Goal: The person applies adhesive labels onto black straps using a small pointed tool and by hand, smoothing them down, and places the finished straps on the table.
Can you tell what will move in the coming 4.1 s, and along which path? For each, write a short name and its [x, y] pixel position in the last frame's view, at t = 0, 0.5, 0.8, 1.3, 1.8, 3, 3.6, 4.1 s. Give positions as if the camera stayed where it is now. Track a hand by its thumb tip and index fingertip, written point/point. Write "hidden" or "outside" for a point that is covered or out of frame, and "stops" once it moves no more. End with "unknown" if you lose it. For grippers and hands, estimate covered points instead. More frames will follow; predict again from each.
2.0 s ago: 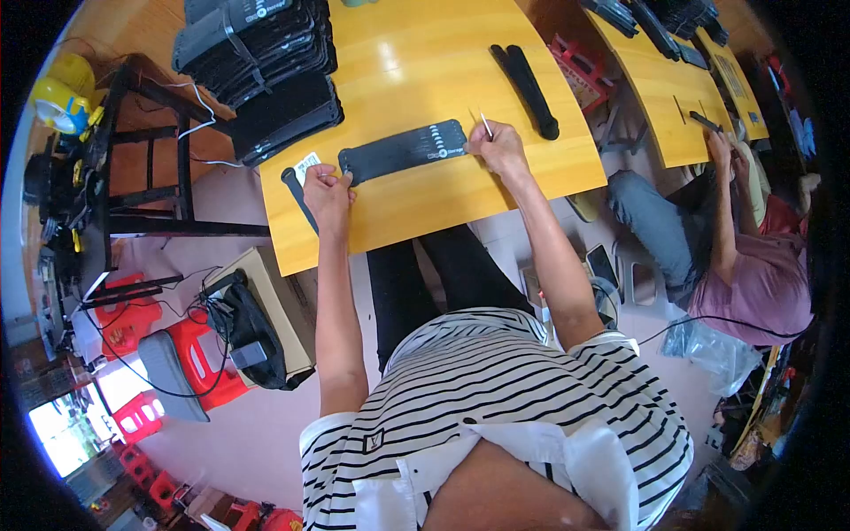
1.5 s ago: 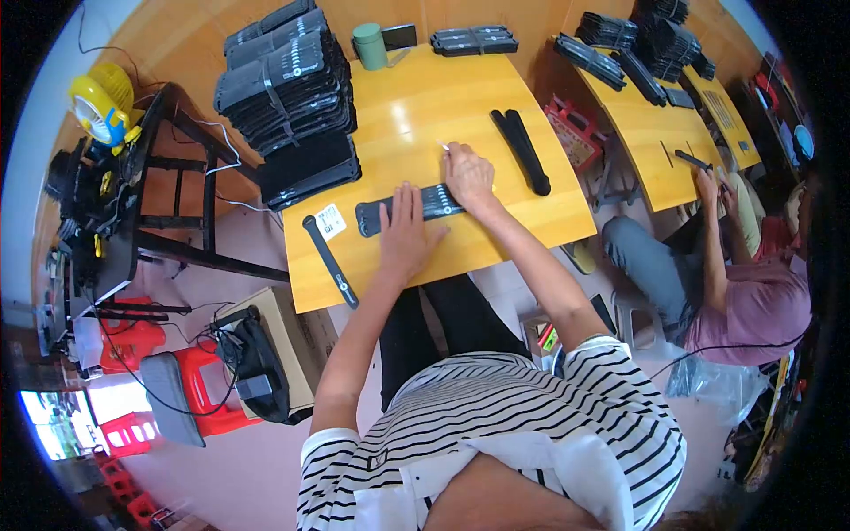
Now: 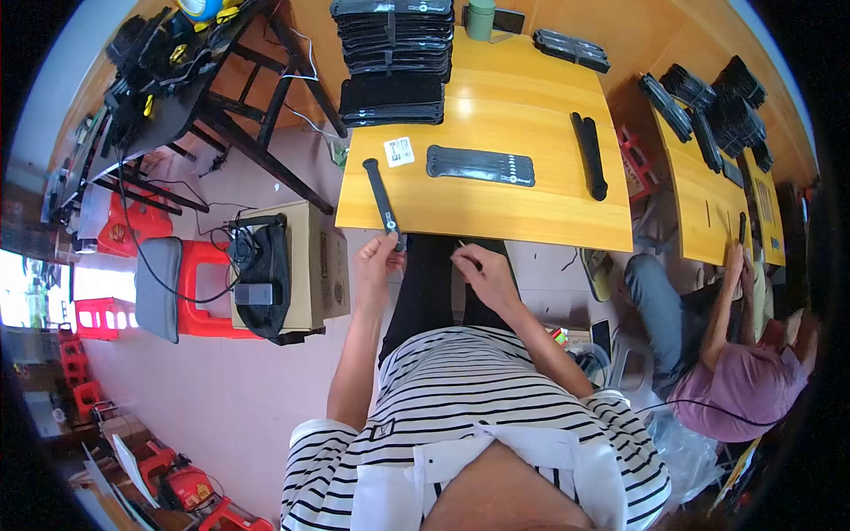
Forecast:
small awl with yellow handle: [469, 255] [476, 291] [487, 273] [466, 258] [466, 255] stops
black strap stack with white logo: [382, 203] [405, 220] [386, 211] [383, 205] [374, 210] [383, 225] [402, 208] [407, 203]
left hand: [392, 235]/[399, 244] [429, 245]/[441, 240] [416, 227]/[428, 219] [428, 223]/[432, 216] [439, 230]/[437, 219] [446, 223]/[441, 215] [446, 232]/[446, 227] [449, 237]/[451, 242]
right hand: [460, 261]/[461, 259] [451, 260]/[452, 276] [477, 237]/[460, 243] [467, 260]/[454, 229] [470, 259]/[454, 233] [468, 252]/[462, 223] [484, 248]/[463, 225] [475, 255]/[457, 234]

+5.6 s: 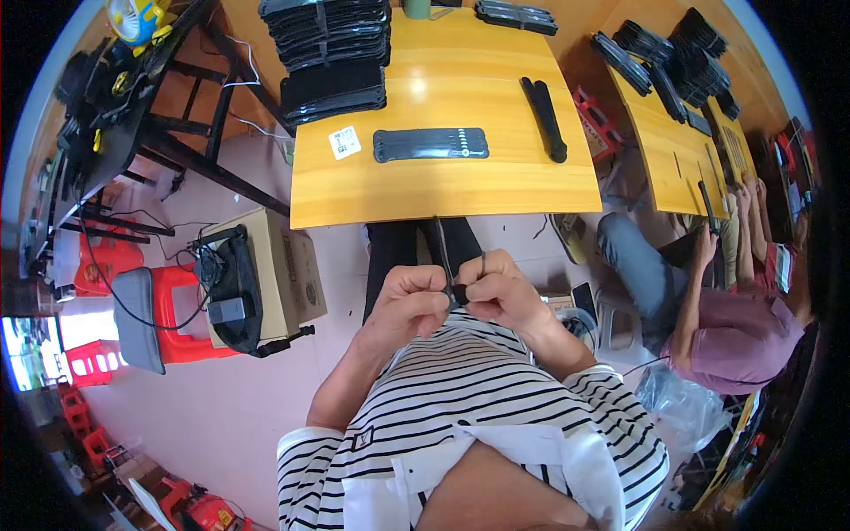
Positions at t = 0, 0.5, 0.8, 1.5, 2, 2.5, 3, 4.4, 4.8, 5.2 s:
small awl with yellow handle: [483, 268] [487, 276] [507, 263] [652, 236] [603, 228] [588, 229] [547, 236] [503, 149] stops
black strap stack with white logo: [445, 259] [464, 237] [474, 260] [274, 218] [313, 189] stops
single black strap with white logo: hidden hidden hidden [596, 228] [514, 211] [512, 222] [472, 261] [435, 162] stops
left hand: [444, 295]/[429, 308] [458, 265]/[447, 289] [474, 263]/[463, 295] [243, 272]/[255, 294] [315, 222]/[339, 232] [304, 238]/[315, 239] [455, 275]/[456, 279] [384, 152]/[381, 156] stops
right hand: [469, 293]/[482, 303] [462, 275]/[476, 285] [480, 266]/[498, 284] [671, 201]/[666, 211] [579, 214]/[576, 214] [568, 225]/[563, 214] [517, 243]/[512, 227] [485, 153]/[490, 159] stops

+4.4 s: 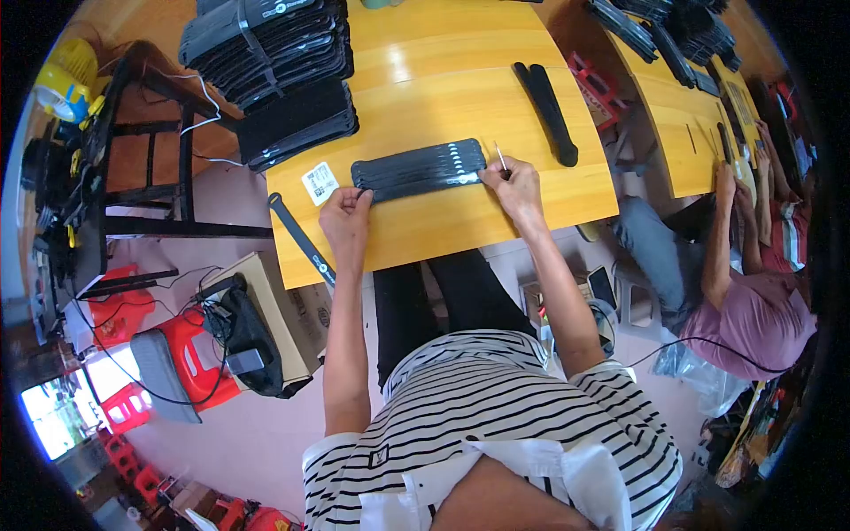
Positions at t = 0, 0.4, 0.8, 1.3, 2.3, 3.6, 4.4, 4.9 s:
small awl with yellow handle: [503, 165] [504, 165] [502, 166] [503, 164] [502, 164] [510, 158] [465, 132] [463, 144]
left hand: [366, 191]/[363, 196] [369, 191]/[363, 194] [368, 191]/[363, 195] [367, 190]/[362, 194] [368, 191]/[362, 196] [354, 193]/[346, 189] [449, 198]/[408, 150] [319, 266]/[291, 262]
right hand: [483, 172]/[489, 177] [483, 173]/[490, 177] [483, 172]/[489, 178] [480, 172]/[487, 175] [482, 172]/[489, 178] [493, 173]/[498, 173] [443, 126]/[445, 118] [456, 154]/[458, 145]

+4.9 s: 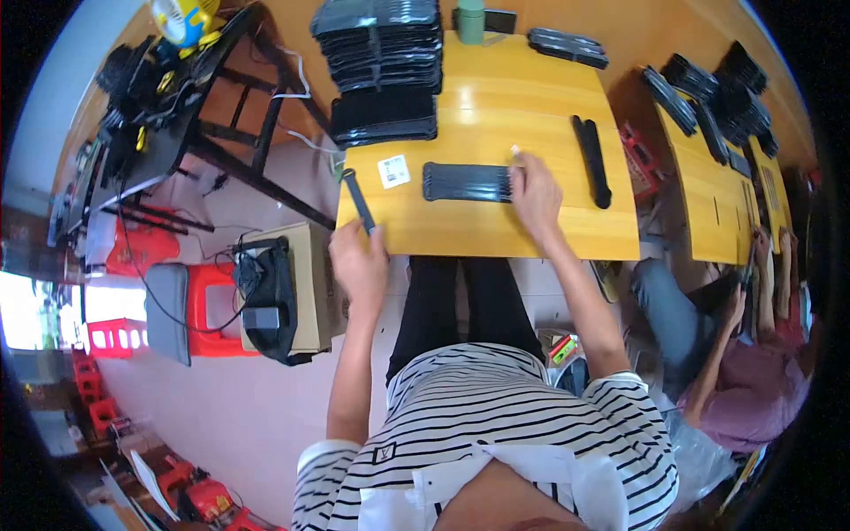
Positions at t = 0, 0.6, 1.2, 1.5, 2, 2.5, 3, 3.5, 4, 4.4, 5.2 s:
small awl with yellow handle: [523, 162] [499, 308] [480, 328] [484, 304] [466, 304] [471, 301] [475, 305] [475, 303] [471, 301] [471, 296] [471, 286]
black strap stack with white logo: [361, 208] [375, 225] [423, 285] [392, 266] [392, 258] [393, 258] [391, 256] [389, 257] [399, 269] [394, 280] [391, 268]
left hand: [379, 231]/[355, 221] [395, 263]/[402, 276] [443, 310]/[454, 293] [407, 266]/[423, 267] [411, 260]/[425, 263] [420, 262]/[431, 263] [420, 261]/[430, 262] [429, 267]/[438, 265] [450, 277]/[446, 269] stops
right hand: [516, 168]/[519, 162] [488, 303]/[488, 300] [453, 311]/[452, 321] [480, 283]/[460, 277] [470, 305]/[454, 274] [474, 303]/[456, 274] [477, 308]/[459, 279] [478, 307]/[460, 279] [478, 307]/[464, 278] [480, 306]/[465, 276] [489, 297]/[474, 273]

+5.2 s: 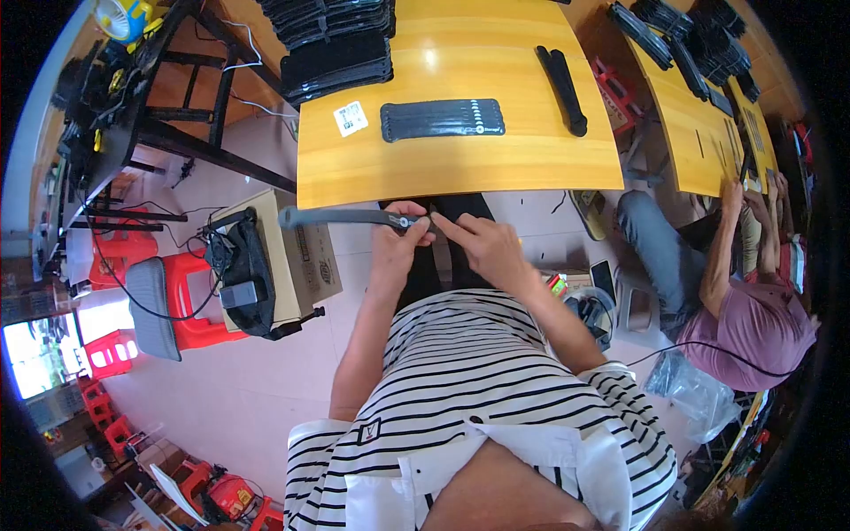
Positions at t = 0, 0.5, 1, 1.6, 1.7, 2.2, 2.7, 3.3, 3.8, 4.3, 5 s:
small awl with yellow handle: [442, 223] [448, 226] [442, 232] [452, 240] [473, 257] [483, 302] [434, 276] [441, 270] hidden hidden [466, 265]
black strap stack with white logo: [355, 215] [358, 225] [374, 196] [368, 200] [369, 196] [388, 225] [359, 233] [386, 209] [392, 245] [414, 248] [445, 251]
left hand: [421, 215]/[413, 206] [423, 208]/[413, 199] [416, 212]/[419, 204] [430, 233]/[423, 245] [432, 238]/[423, 251] [419, 268]/[410, 293] [401, 259]/[399, 283] [414, 258]/[406, 284] [418, 269]/[407, 290] [437, 271]/[435, 301] [445, 252]/[440, 282]
right hand: [464, 234]/[444, 208] [447, 225]/[443, 197] [455, 240]/[431, 217] [452, 242]/[429, 225] [459, 246]/[435, 227] [447, 285]/[418, 277] [433, 278]/[408, 251] [440, 274]/[413, 251] [451, 284]/[423, 265] [450, 284]/[456, 290] [457, 232]/[463, 254]

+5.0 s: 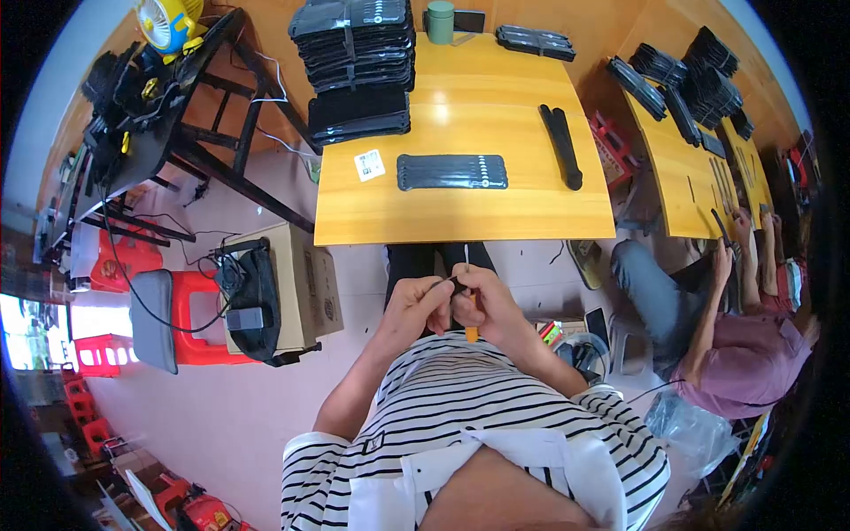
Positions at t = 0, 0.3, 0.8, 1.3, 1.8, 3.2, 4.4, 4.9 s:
small awl with yellow handle: [469, 299] [617, 265] [596, 276] [582, 284] [578, 283] [546, 270] [518, 178] [519, 182]
black strap stack with white logo: [452, 287] [319, 250] [259, 197] [333, 220] [348, 220] stops
single black strap with white logo: hidden [577, 221] [552, 269] [538, 278] [535, 278] [463, 248] [455, 187] [456, 188]
left hand: [452, 287]/[445, 314] [246, 275]/[249, 291] [230, 250]/[238, 241] [351, 236]/[358, 232] [366, 238]/[385, 250] [416, 236]/[428, 235] [406, 182]/[401, 183] [407, 182]/[401, 182]
right hand: [462, 270]/[467, 290] [647, 224]/[644, 250] [606, 240]/[607, 252] [592, 249]/[595, 265] [589, 252]/[587, 264] [526, 251]/[524, 252] [505, 182]/[511, 190] [507, 184]/[511, 192]

